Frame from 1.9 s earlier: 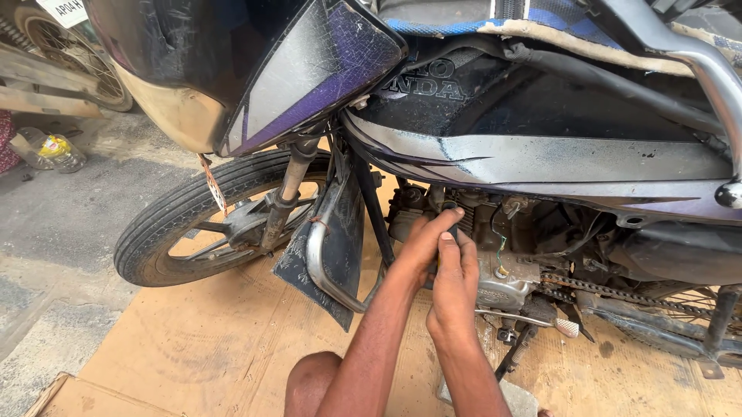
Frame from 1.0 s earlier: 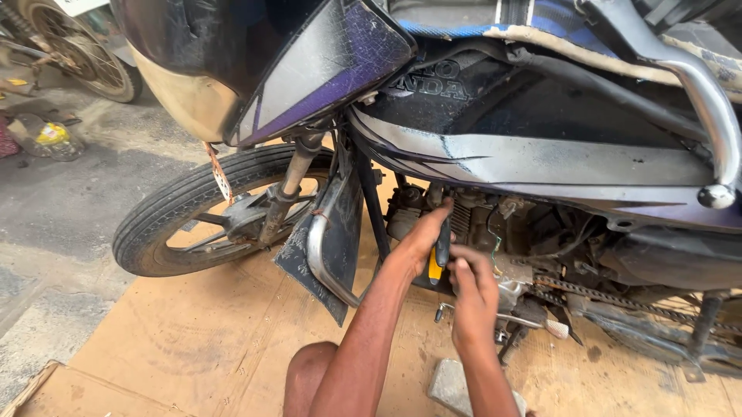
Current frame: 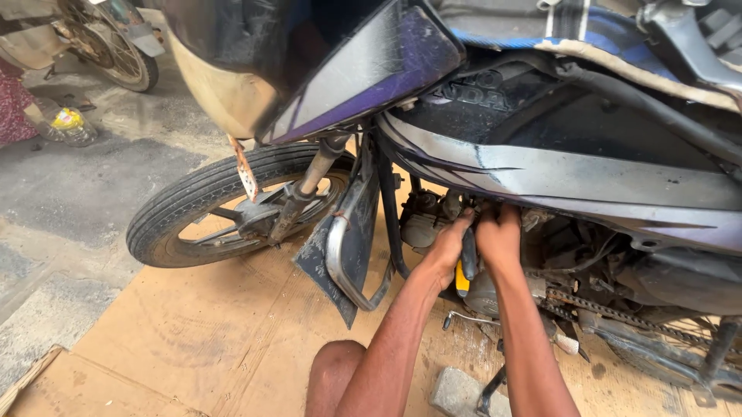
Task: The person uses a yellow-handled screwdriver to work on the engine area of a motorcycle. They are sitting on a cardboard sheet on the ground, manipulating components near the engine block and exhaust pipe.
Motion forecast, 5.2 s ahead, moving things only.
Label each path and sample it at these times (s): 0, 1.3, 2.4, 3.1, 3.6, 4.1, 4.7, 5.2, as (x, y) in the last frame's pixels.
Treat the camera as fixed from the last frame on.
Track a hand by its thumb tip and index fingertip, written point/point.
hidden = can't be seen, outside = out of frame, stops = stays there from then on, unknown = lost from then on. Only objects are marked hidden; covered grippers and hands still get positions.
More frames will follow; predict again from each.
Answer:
pliers with yellow and grey handles: (468, 248) (454, 246) (450, 247) (452, 241) (452, 243) (452, 243) (451, 246) (445, 240)
metal carburetor with round bowl: hidden hidden (492, 218) (486, 213) (489, 215) (484, 216) (479, 218) (474, 219)
left hand: (468, 208)/(483, 226) (460, 213)/(469, 237) (454, 213)/(462, 218) (453, 208)/(461, 231) (454, 206)/(459, 234) (453, 207)/(462, 232) (452, 210)/(457, 235) (445, 206)/(454, 229)
right hand: (487, 204)/(493, 192) (472, 220)/(487, 205) (479, 245)/(490, 226) (461, 260)/(478, 235) (446, 249)/(458, 242) (450, 254)/(461, 242) (488, 220)/(470, 220) (468, 235)/(469, 228)

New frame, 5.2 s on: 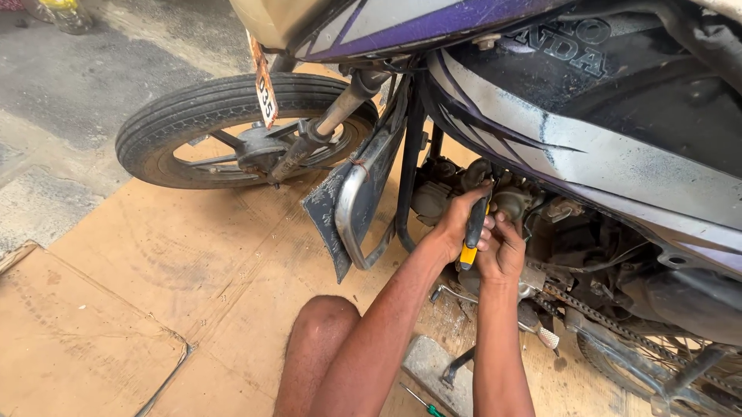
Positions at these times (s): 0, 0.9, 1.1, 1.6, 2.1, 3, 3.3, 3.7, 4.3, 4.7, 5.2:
pliers with yellow and grey handles: (477, 218) (468, 207) (472, 204) (477, 205) (485, 210) (487, 207) (489, 207) (478, 218) (492, 238) (500, 224) (497, 216)
metal carburetor with round bowl: (512, 202) (521, 189) (523, 188) (525, 192) (528, 189) hidden hidden (532, 200) stops
left hand: (485, 181)/(489, 207) (483, 206)/(481, 213) (488, 205)/(486, 211) (491, 205)/(489, 211) (499, 208)/(480, 205) (503, 206)/(496, 212) (501, 210)/(493, 214) (489, 223)/(482, 219) (506, 231)/(499, 227) (518, 225)/(514, 218) (513, 210)/(509, 196)
right hand: (501, 217)/(503, 209) (525, 209)/(515, 206) (522, 205)/(528, 192) (500, 216)/(534, 201) (501, 215)/(543, 195) (518, 175)/(534, 164) (524, 178)/(531, 169) (495, 238)/(510, 210) (476, 259)/(478, 249) (500, 248)/(496, 238) (533, 259)/(502, 227)

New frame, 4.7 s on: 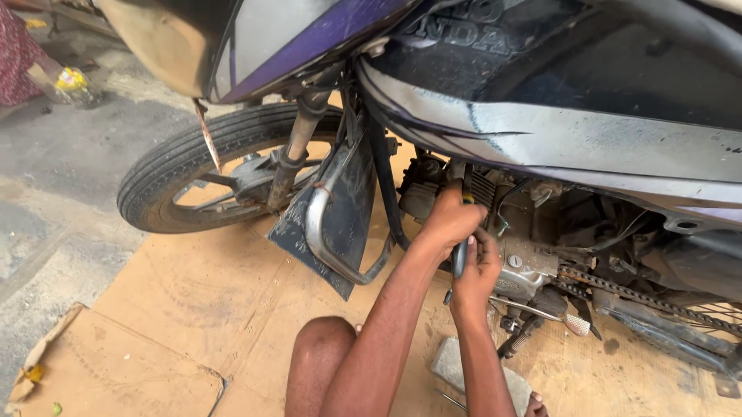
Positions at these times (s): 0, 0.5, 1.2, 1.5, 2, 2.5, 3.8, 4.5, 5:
pliers with yellow and grey handles: (465, 213) (455, 206) (454, 208) (455, 200) (454, 206) (461, 203) (444, 222) (449, 213) (448, 215)
metal carburetor with round bowl: (510, 185) (510, 185) (510, 185) (510, 185) (510, 185) (510, 185) hidden (499, 173) (499, 170)
left hand: (480, 211)/(479, 204) (473, 196)/(471, 182) (472, 180)/(468, 173) (476, 182)/(460, 171) (476, 178)/(464, 171) (480, 204)/(464, 201) (464, 218)/(448, 178) (465, 216)/(448, 190) (456, 221)/(449, 191)
right hand: (470, 238)/(466, 227) (489, 247)/(462, 217) (428, 247)/(461, 216) (441, 237)/(451, 229) (429, 251)/(434, 227) (437, 248)/(443, 230) (484, 195)/(494, 159) (486, 206)/(489, 160) (477, 227)/(477, 188)

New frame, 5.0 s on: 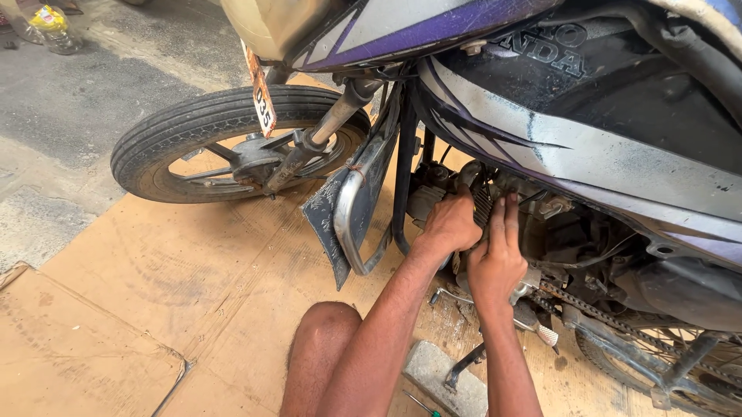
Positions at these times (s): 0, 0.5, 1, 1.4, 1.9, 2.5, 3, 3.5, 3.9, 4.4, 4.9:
left hand: (469, 227)/(463, 198) (485, 219)/(463, 200) (471, 228)/(468, 206) (481, 229)/(471, 214) (472, 220)/(462, 213) (463, 222)/(460, 214) (474, 228)/(473, 219) (471, 226)/(475, 212) (468, 227)/(470, 213) (471, 227)/(469, 211) (474, 233)/(470, 199)
right hand: (493, 234)/(503, 197) (462, 244)/(489, 208) (473, 231)/(496, 211) (475, 221)/(494, 200) (489, 220)/(506, 201) (505, 204)/(522, 191) (507, 192)/(515, 187) (513, 180)/(512, 180) (510, 184)/(511, 180) (511, 180)/(513, 180) (513, 177)/(510, 177)

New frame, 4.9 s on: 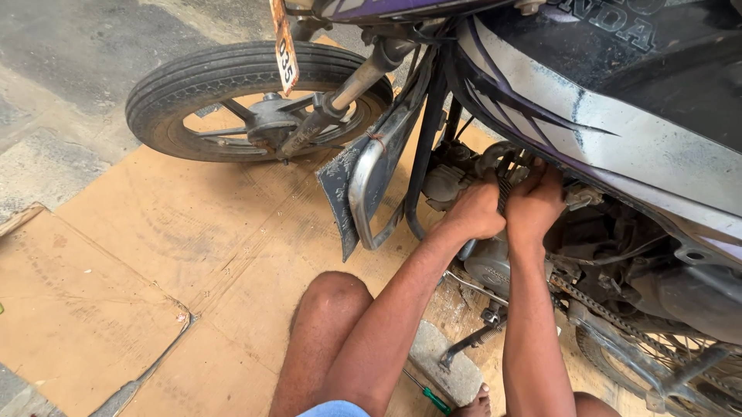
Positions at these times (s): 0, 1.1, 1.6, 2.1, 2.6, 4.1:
pliers with yellow and grey handles: (488, 207) (491, 205) (489, 206) (491, 201) (491, 200) (469, 208)
metal carburetor with round bowl: hidden (540, 176) (537, 184) (534, 182) (539, 174) (518, 175)
left hand: (490, 219)/(489, 184) (501, 206)/(490, 174) (499, 209)/(493, 199) (502, 210)/(494, 198) (502, 207)/(493, 185) (483, 201)/(478, 194)
right hand: (540, 164)/(536, 164) (506, 218)/(528, 186) (487, 219)/(497, 226) (508, 199)/(521, 182) (519, 198)/(523, 192) (568, 201)/(550, 195)

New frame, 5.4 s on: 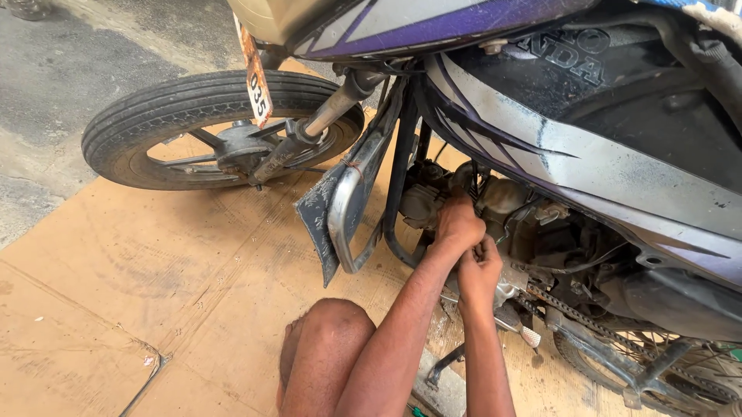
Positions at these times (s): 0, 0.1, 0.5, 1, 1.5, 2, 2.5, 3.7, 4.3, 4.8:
pliers with yellow and grey handles: (467, 220) (466, 221) (451, 234) (436, 233) (446, 228) (439, 222) (446, 223) (453, 232) (465, 227) (459, 228)
metal carburetor with round bowl: (504, 195) (500, 201) (496, 203) (500, 200) (490, 188) hidden hidden (503, 197) stops
left hand: (473, 221)/(465, 200) (472, 219)/(462, 197) (465, 218)/(451, 195) (443, 211)/(432, 195) (461, 212)/(447, 186) (456, 207)/(439, 185) (461, 219)/(453, 206) (473, 215)/(460, 206) (487, 206)/(463, 192) (484, 209)/(473, 213)
right hand: (466, 243)/(466, 236) (467, 242)/(466, 236) (482, 227)/(496, 212) (505, 220)/(508, 212) (491, 215)/(505, 192) (500, 200)/(512, 182) (484, 214)/(492, 197) (460, 241)/(456, 227) (471, 236)/(458, 233) (473, 245)/(463, 240)

